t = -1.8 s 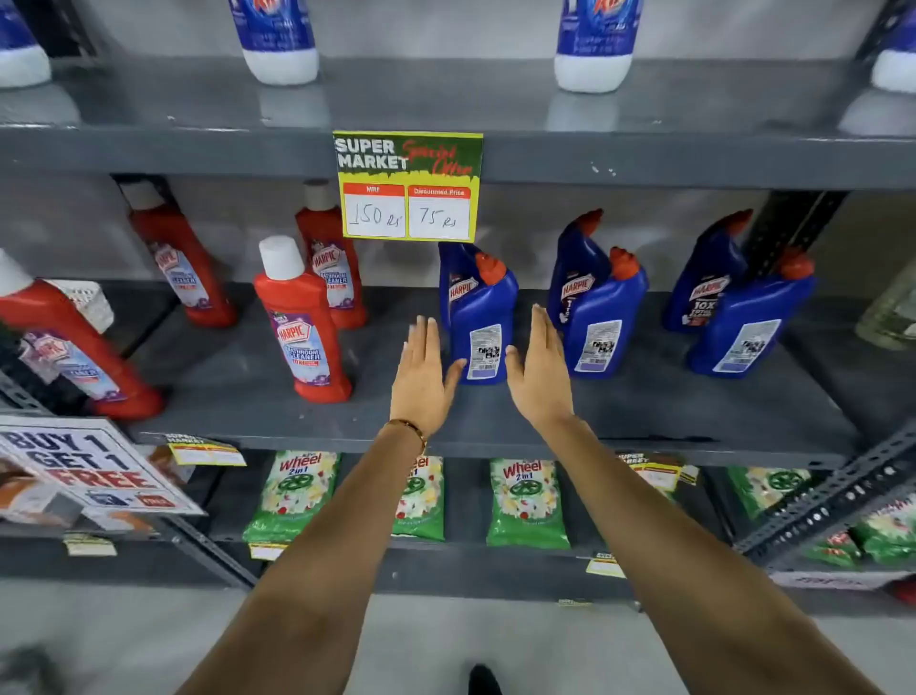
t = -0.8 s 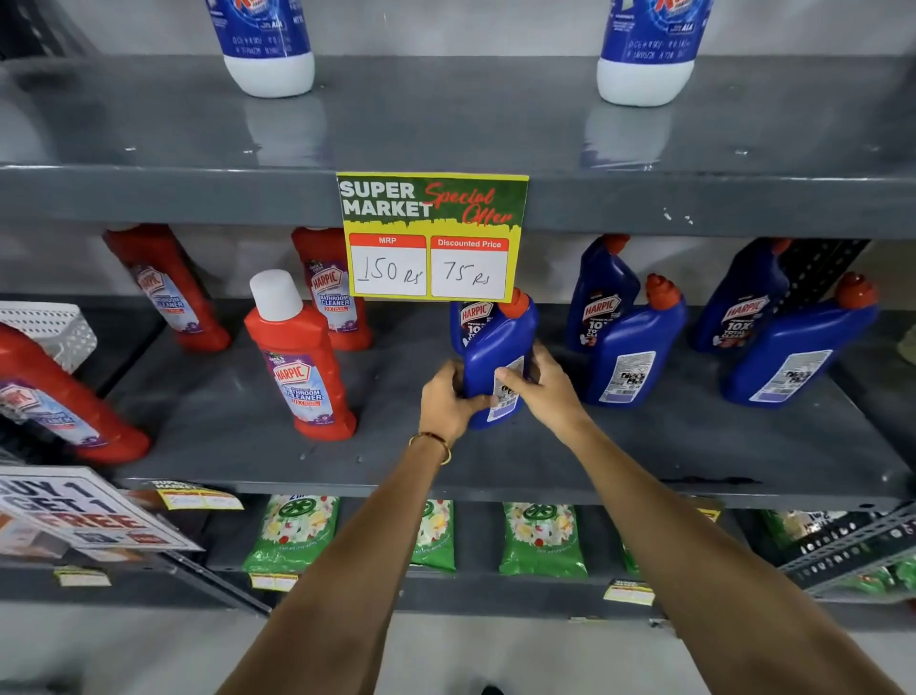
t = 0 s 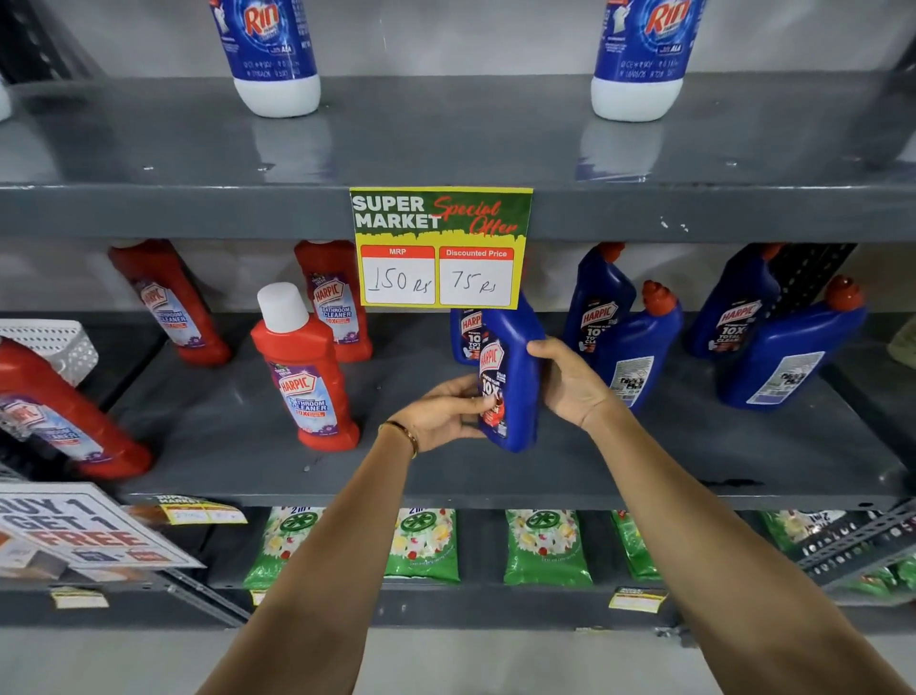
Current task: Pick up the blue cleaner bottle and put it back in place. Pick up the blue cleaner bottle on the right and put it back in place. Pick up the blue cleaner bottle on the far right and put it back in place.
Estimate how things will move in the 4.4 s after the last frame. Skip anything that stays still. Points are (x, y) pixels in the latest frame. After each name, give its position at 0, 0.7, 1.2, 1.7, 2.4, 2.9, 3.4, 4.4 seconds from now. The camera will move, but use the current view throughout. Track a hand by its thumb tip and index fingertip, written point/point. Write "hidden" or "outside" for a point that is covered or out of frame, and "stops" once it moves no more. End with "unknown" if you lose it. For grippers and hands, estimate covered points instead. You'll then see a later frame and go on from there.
blue Harpic cleaner bottle: (510, 375) (491, 374) stops
blue Harpic cleaner bottle: (635, 351) (635, 351) (635, 351) (631, 353) (643, 341) (666, 345) (655, 353) (628, 364)
left hand: (505, 406)/(509, 385) (498, 415)/(470, 388) (531, 440)/(511, 443) (621, 396)/(591, 361) (641, 373)/(610, 355) (639, 372)/(646, 370) (652, 396)/(624, 371) (708, 425)/(671, 425)
right hand: (518, 351)/(498, 335) (506, 375)/(506, 338) (592, 396)/(608, 365) (647, 370)/(667, 346) (630, 351)/(637, 320) (669, 343)/(653, 323) (677, 349)/(661, 322) (771, 385)/(801, 374)

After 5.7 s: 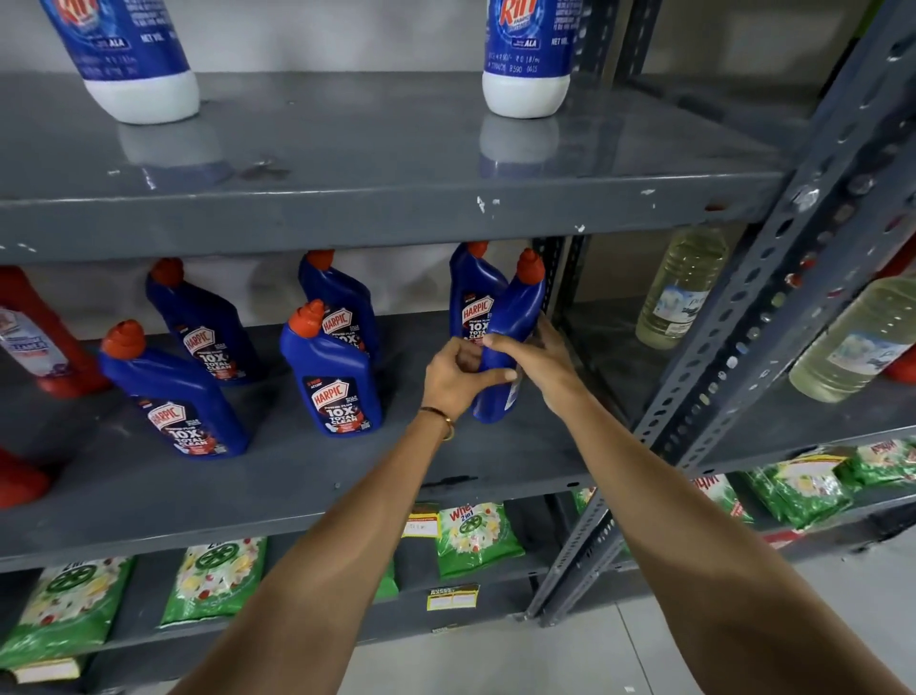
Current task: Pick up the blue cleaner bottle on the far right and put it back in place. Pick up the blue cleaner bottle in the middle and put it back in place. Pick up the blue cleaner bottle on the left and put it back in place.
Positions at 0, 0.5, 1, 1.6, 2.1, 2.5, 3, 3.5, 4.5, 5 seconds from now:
blue Harpic cleaner bottle: (331, 375) (331, 375) (331, 375) (331, 375) (331, 375) (331, 375) (331, 375) (331, 375) (331, 373) (326, 411)
blue Harpic cleaner bottle: (510, 338) (509, 360) (495, 355) (494, 355) (502, 378) (511, 398) (515, 404) stops
left hand: (510, 370)/(486, 361) (499, 390)/(497, 384) (496, 390)/(466, 378) (481, 406)/(467, 395) (491, 429)/(474, 417) (496, 453)/(480, 438) (499, 462)/(480, 445) (403, 476)/(387, 457) (317, 410)/(316, 410) (303, 449)/(304, 441)
right hand: (482, 343)/(502, 313) (517, 339)/(511, 335) (523, 349)/(514, 325) (499, 403)/(502, 387) (511, 423)/(515, 408) (519, 447)/(523, 431) (520, 455)/(530, 440) (503, 476)/(515, 473) (352, 409)/(372, 396) (352, 442)/(364, 433)

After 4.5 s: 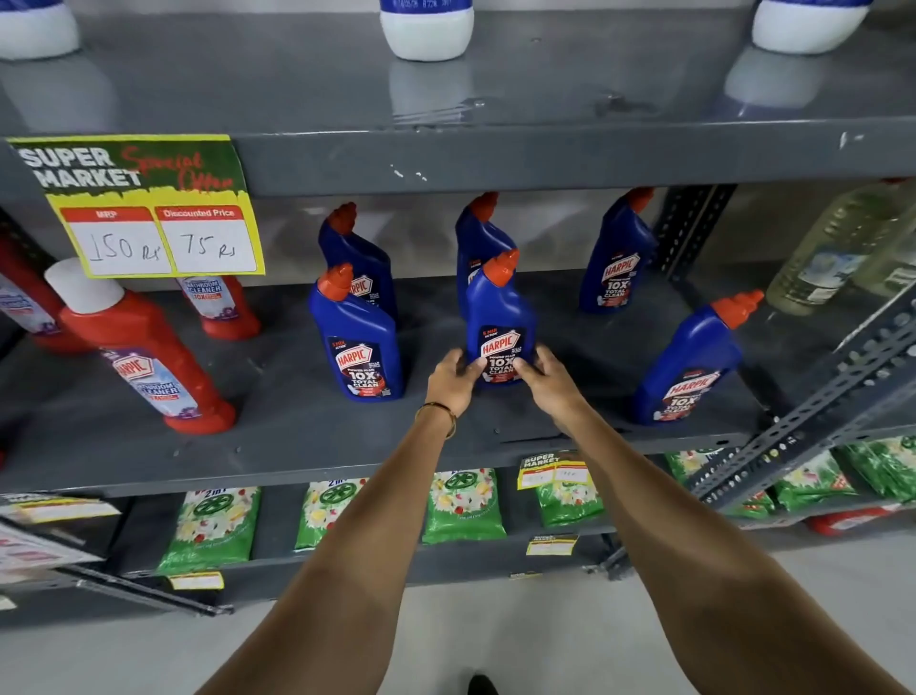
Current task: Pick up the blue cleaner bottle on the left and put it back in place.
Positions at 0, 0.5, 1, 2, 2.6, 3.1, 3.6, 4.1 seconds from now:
blue Harpic cleaner bottle: (358, 338) (358, 338) (358, 338) (358, 338) (357, 340) (349, 373) (347, 382) (346, 383)
blue Harpic cleaner bottle: (499, 324) (505, 359) (512, 374) stops
left hand: (486, 359)/(476, 360) (484, 393)/(473, 388) (492, 407)/(478, 398) (335, 414)/(323, 405) (338, 374)/(338, 369) (327, 402)/(326, 398) (325, 413)/(321, 407) (327, 416)/(321, 411)
right hand: (511, 360)/(520, 350) (520, 390)/(522, 383) (529, 401)/(530, 400) (402, 424)/(420, 417) (376, 371)/(398, 359) (375, 403)/(393, 395) (371, 411)/(388, 404) (372, 413)/(386, 405)

